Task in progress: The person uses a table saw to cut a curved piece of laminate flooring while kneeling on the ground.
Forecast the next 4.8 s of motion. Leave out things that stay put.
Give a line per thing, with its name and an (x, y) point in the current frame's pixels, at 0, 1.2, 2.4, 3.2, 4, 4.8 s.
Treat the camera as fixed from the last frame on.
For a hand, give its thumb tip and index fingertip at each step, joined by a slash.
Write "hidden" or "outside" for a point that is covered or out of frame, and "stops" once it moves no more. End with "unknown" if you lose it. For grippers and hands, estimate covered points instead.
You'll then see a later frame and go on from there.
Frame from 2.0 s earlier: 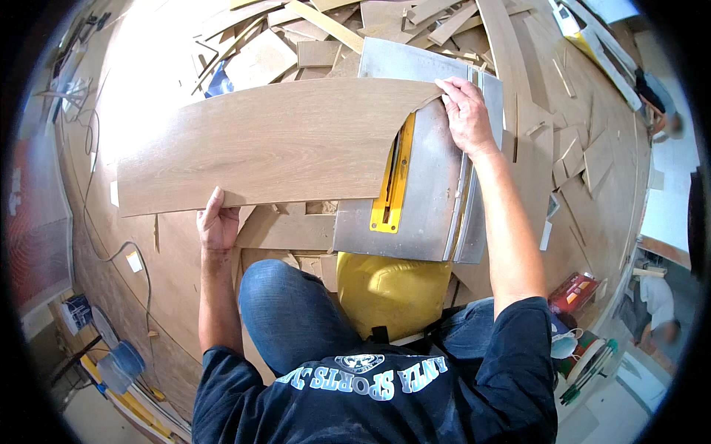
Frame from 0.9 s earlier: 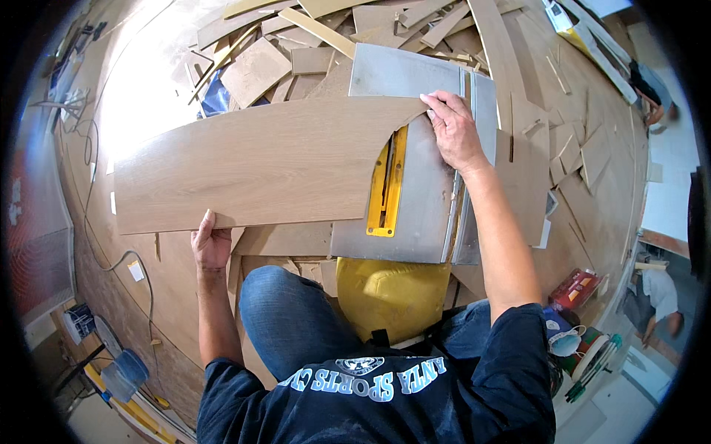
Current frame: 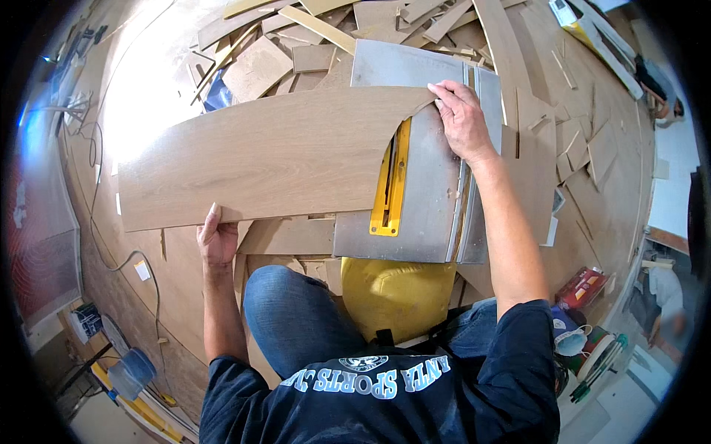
curved-cut wood laminate plank: (267, 155) (270, 143) (264, 113) (276, 98) (247, 131) (245, 127)
left hand: (212, 208)/(216, 198) (214, 200)/(220, 189) (225, 139)/(230, 135) (228, 121)/(235, 117) (209, 155)/(214, 150) (196, 151)/(203, 145)
right hand: (439, 102)/(432, 87) (444, 90)/(436, 75) (439, 94)/(434, 80) (471, 93)/(463, 87) (440, 125)/(434, 115) (423, 125)/(419, 117)

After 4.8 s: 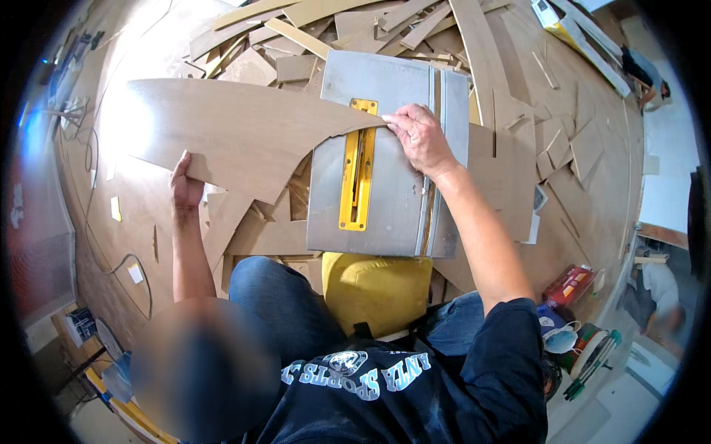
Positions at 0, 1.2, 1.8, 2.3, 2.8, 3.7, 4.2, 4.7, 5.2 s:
curved-cut wood laminate plank: (231, 133) outside outside (391, 19) (388, 34) (374, 36) (378, 39) (374, 38) (383, 39)
left hand: (187, 156)/(193, 150) outside outside/(329, 5) (374, 3)/(360, 9) (381, 0)/(355, 7) (362, 5)/(348, 4) (366, 2)/(338, 3) (362, 5)/(336, 6) (364, 9)/(360, 6)
right hand: (392, 127)/(388, 120) outside (389, 66)/(399, 45) (397, 67)/(409, 51) (399, 67)/(412, 50) (387, 70)/(399, 51) unknown

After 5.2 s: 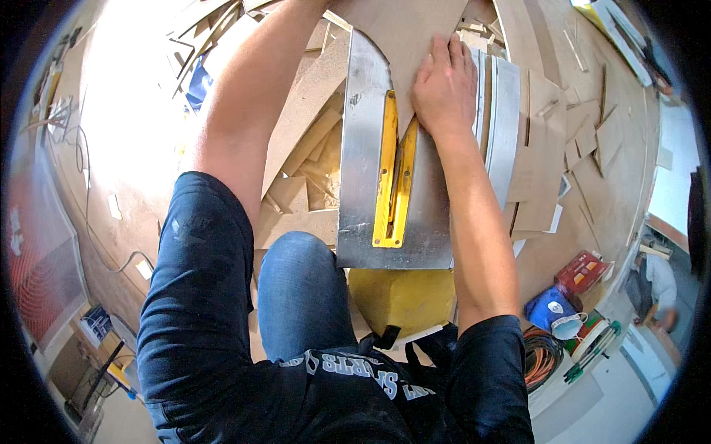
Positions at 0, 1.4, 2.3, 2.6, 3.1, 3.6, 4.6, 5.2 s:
curved-cut wood laminate plank: (408, 6) (411, 5) (411, 2) (412, 2) (414, 4) (419, 3) outside outside
right hand: (429, 59)/(441, 35) (428, 69)/(441, 46) (424, 77)/(437, 53) (423, 81)/(437, 56) (426, 85)/(438, 59) (425, 87)/(437, 61) (436, 79)/(446, 54) (429, 86)/(439, 60)

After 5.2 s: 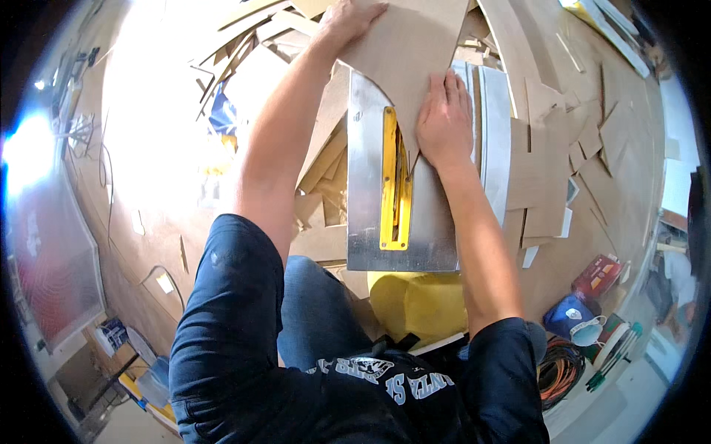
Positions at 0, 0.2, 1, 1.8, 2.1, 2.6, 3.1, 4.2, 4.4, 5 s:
curved-cut wood laminate plank: (416, 20) (417, 21) (420, 24) (422, 25) (422, 27) (394, 81) (401, 166) (417, 39) (415, 39) (407, 28)
left hand: (385, 6)/(355, 10) (385, 7)/(360, 13) (388, 13)/(353, 6) (393, 24)/(356, 24) (391, 23)/(354, 25) (386, 25)/(353, 10) (388, 29)/(378, 25) (386, 24)/(354, 22) (384, 23)/(352, 21) (375, 13)/(342, 11)
right hand: (429, 102)/(436, 77) (424, 103)/(433, 77) (427, 114)/(438, 86) (428, 125)/(437, 99) (428, 128)/(437, 102) (428, 130)/(436, 104) (432, 133)/(438, 113) (430, 130)/(439, 103) (429, 127)/(438, 101) (425, 111)/(433, 84)

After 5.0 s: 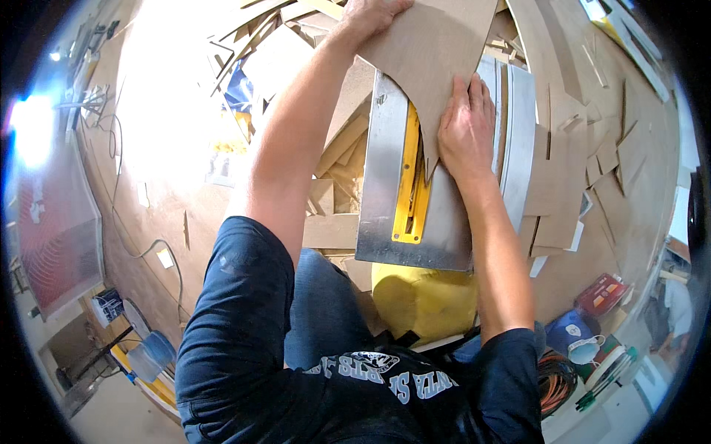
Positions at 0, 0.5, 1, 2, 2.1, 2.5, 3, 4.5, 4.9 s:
curved-cut wood laminate plank: (438, 18) outside (435, 0) (437, 15) (436, 16) (437, 20) (435, 21) (438, 29) (435, 31)
left hand: (406, 0)/outside outside (411, 5)/outside (412, 5)/(374, 5) (410, 6)/(373, 8) (411, 9)/(373, 13) (406, 11)/(367, 9) (412, 18)/(376, 20) (407, 18)/(372, 21)
right hand: (451, 103)/(460, 76) (450, 84)/(457, 60) (448, 91)/(457, 66) (452, 106)/(459, 80) (451, 106)/(458, 81) (452, 113)/(458, 86) (452, 115)/(458, 87) (460, 126)/(465, 98) (460, 126)/(464, 98)

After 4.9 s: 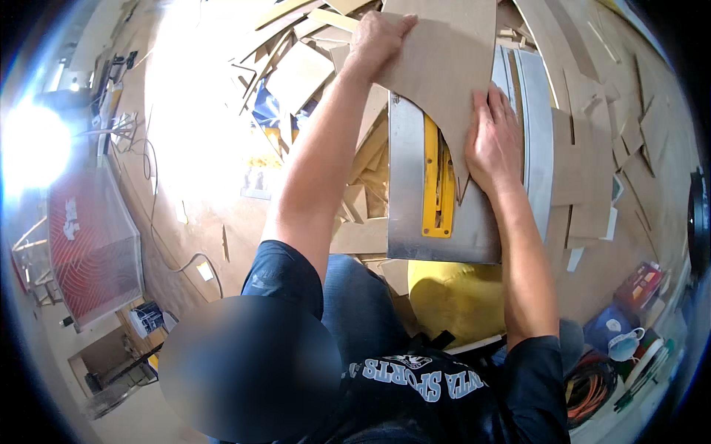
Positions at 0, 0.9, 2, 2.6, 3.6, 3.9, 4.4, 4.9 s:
curved-cut wood laminate plank: (442, 29) (442, 31) (431, 26) (429, 10) (426, 6) (423, 7) stops
left hand: (415, 20)/(384, 28) (413, 12)/(389, 21) (405, 5)/(371, 9) outside outside/(373, 1) outside outside/(378, 4) outside/(384, 9)
right hand: (480, 118)/(480, 90) (478, 112)/(475, 84) (470, 97)/(467, 70) (468, 78)/(465, 50) (460, 74)/(461, 48) stops

